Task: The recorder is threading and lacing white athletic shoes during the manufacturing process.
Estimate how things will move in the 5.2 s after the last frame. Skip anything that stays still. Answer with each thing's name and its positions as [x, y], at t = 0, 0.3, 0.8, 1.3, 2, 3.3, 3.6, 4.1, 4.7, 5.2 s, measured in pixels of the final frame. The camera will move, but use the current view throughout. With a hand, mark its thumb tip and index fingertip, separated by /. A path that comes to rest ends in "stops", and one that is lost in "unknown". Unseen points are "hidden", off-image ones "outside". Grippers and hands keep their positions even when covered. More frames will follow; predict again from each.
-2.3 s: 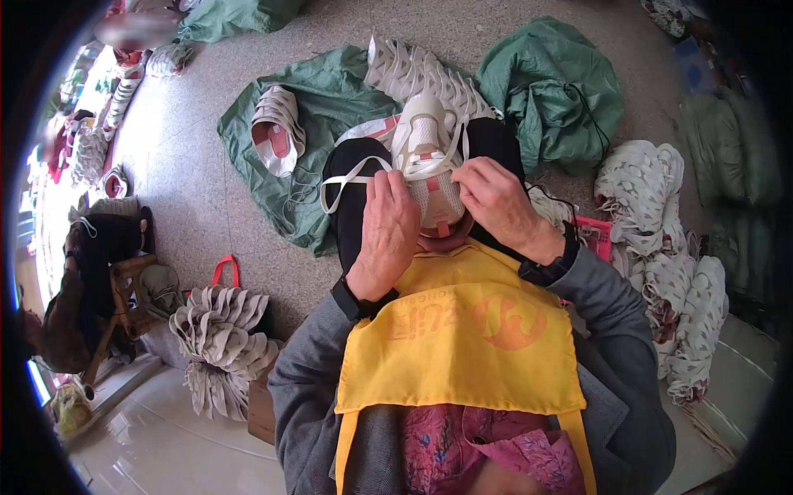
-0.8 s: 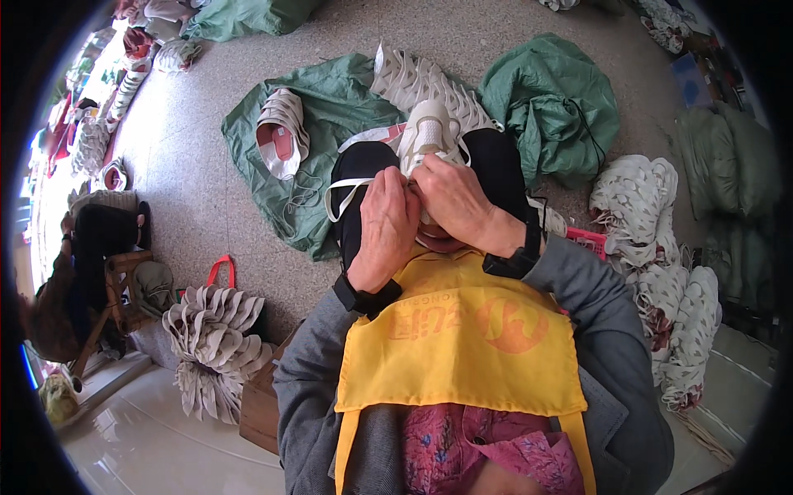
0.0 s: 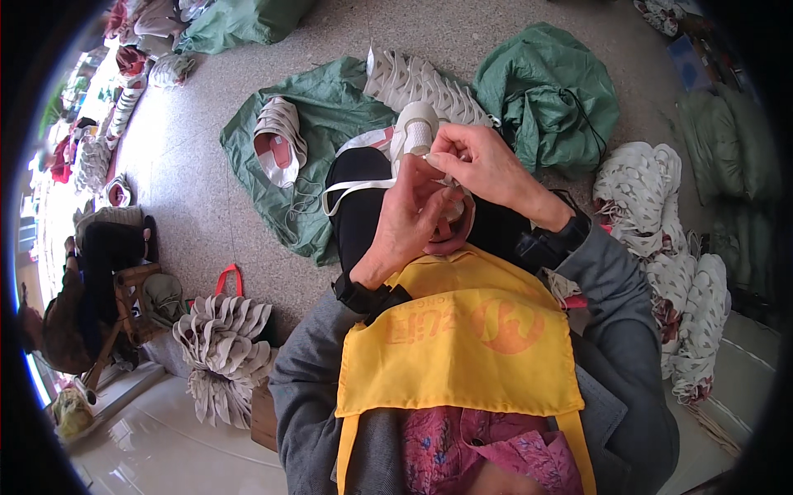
flat white shoelace: [411, 178] [424, 167] [424, 182] [428, 182] [431, 181] [427, 181] [429, 184] [429, 181] [423, 182] [438, 183]
left hand: [443, 188]/[438, 183] [426, 186]/[420, 188] [217, 241]/[215, 249] [300, 222]/[288, 216] [411, 187]/[399, 192] [393, 209]/[379, 202] [375, 225]/[361, 221] [367, 222]/[360, 221] [373, 223]/[367, 223] [412, 212]/[409, 212]
right hand: [432, 157]/[441, 159] [440, 155]/[446, 168] [600, 174]/[603, 184] [608, 186]/[607, 194] [485, 189]/[485, 192] [451, 191]/[448, 166] [462, 189]/[473, 187] [489, 169]/[496, 171] [457, 190]/[468, 194] [526, 162]/[538, 169]

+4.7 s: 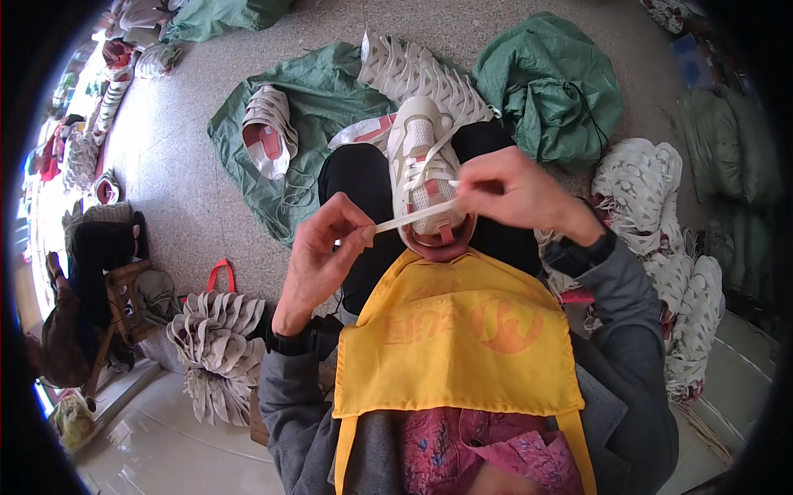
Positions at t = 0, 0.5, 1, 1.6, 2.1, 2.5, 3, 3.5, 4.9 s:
flat white shoelace: [424, 186] [438, 183] [432, 171] [428, 167] [428, 168] [428, 169] [426, 166] [425, 165] [425, 181]
left hand: [370, 230]/[364, 230] [411, 215]/[407, 216] [429, 215]/[416, 212] [414, 204]/[409, 198] [417, 199]/[411, 195] [418, 197]/[412, 194] [419, 197]/[414, 188] [416, 194]/[411, 188] [384, 197]/[374, 187]
right hand: [460, 195]/[471, 199] [531, 162]/[542, 169] [445, 208]/[448, 200] [454, 186]/[459, 185] [454, 191]/[457, 190] [454, 193]/[455, 191] [444, 183]/[441, 182] [440, 181]/[444, 172] [482, 185]/[478, 175]

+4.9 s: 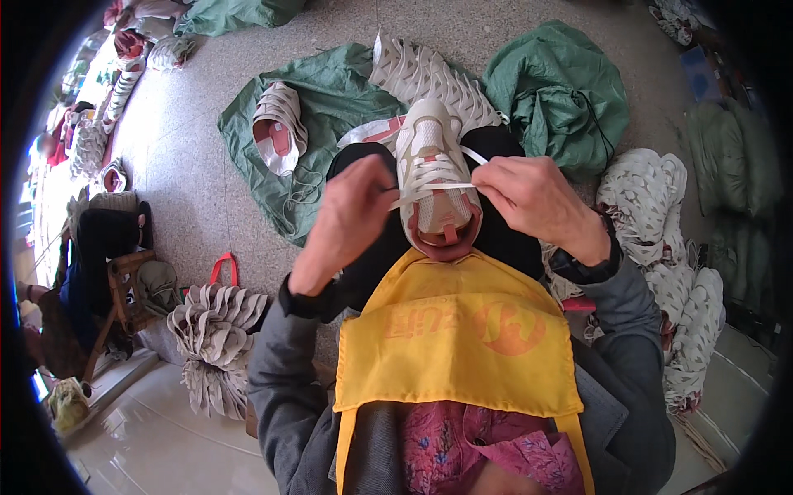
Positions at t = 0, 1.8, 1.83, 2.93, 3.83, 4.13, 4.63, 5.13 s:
left hand: [393, 195]/[384, 184] [430, 211]/[428, 204] [429, 212]/[427, 205] [422, 195]/[415, 192] [422, 186]/[418, 182] [414, 190]/[409, 186] [365, 184]/[361, 184] [397, 206]/[391, 194]
right hand: [489, 187]/[485, 176] [447, 210]/[446, 197] [447, 211]/[446, 197] [457, 192]/[455, 184] [453, 186]/[450, 178] [466, 177]/[468, 176] [594, 126]/[583, 124] [644, 144]/[640, 137]

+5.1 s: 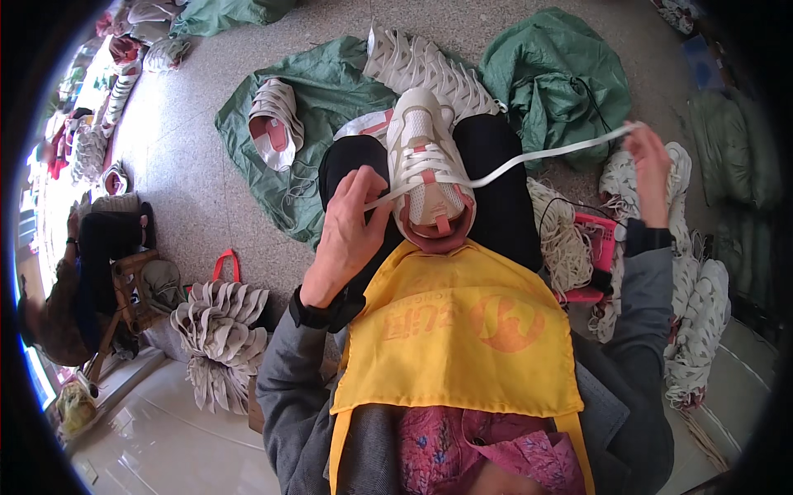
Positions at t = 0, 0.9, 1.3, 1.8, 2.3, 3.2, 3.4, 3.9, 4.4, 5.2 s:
left hand: [389, 197]/[383, 185] [335, 214]/[329, 213] [233, 242]/[229, 245] [202, 248]/[198, 254] [150, 160]/[152, 161] [382, 204]/[375, 208] [385, 199]/[378, 203] [387, 195]/[380, 198] [389, 189]/[381, 192] [395, 192]/[391, 192]
right hand: [648, 132]/[644, 124] [543, 170]/[542, 164] [613, 166]/[609, 161] [628, 164]/[626, 162] [611, 96]/[605, 93] [466, 166]/[459, 162] [469, 170]/[466, 163] [460, 173]/[470, 170] [470, 174]/[471, 172] [472, 181]/[480, 172]

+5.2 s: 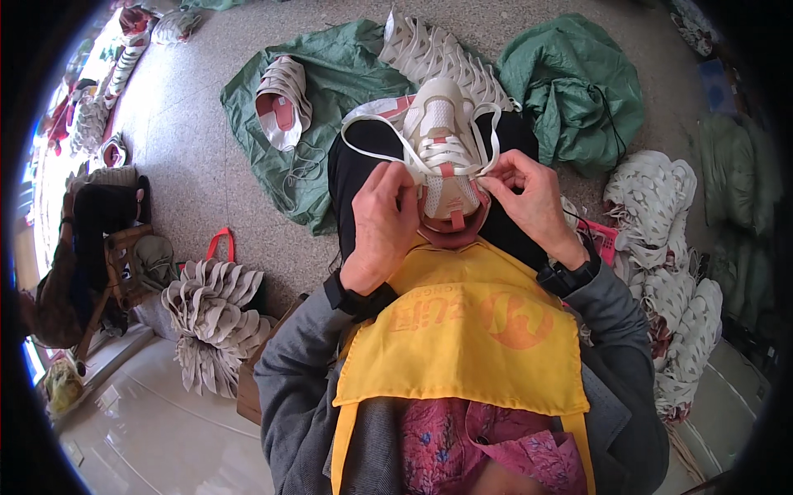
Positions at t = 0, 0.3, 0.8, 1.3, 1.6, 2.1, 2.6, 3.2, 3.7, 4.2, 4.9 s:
flat white shoelace: [444, 158] [442, 158] [442, 157] [442, 154] [441, 150] [437, 152] [427, 145] [440, 165] [432, 145] [439, 172] [445, 172]
left hand: [406, 184]/[402, 184] [408, 180]/[393, 184] [406, 178]/[397, 174] [418, 192]/[407, 183] [413, 190]/[411, 179] [415, 186]/[411, 177] [412, 187]/[409, 174] [408, 188]/[403, 177] [467, 192]/[463, 173] [366, 202]/[358, 207] [393, 165]/[385, 161]
right hand: [484, 179]/[493, 171] [482, 195]/[492, 177] [484, 181]/[486, 170] [485, 186]/[478, 176] [484, 172]/[483, 164] [461, 196]/[466, 191] [421, 178]/[425, 170] [488, 184]/[497, 186] [459, 147]/[465, 154] [529, 161]/[533, 173] [489, 176]/[494, 165]

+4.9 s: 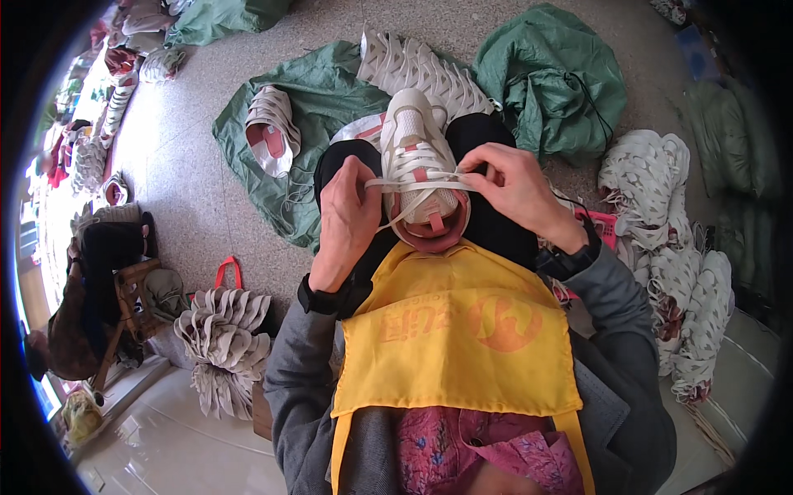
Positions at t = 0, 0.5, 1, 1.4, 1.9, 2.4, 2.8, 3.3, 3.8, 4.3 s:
left hand: [374, 181]/[366, 178] [371, 185]/[365, 185] [367, 182]/[362, 185] [376, 187]/[373, 189] [356, 177]/[355, 175] [372, 187]/[366, 183] [376, 196]/[362, 190] [393, 223]/[380, 217] [393, 227]/[378, 230] [378, 220]/[367, 230]
right hand: [468, 178]/[472, 167] [455, 160]/[458, 155] [445, 188]/[450, 177] [472, 162]/[473, 159] [461, 198]/[452, 193] [491, 196]/[490, 192] [496, 206]/[498, 201] [470, 175]/[468, 167] [470, 172]/[462, 181] [480, 148]/[481, 160]

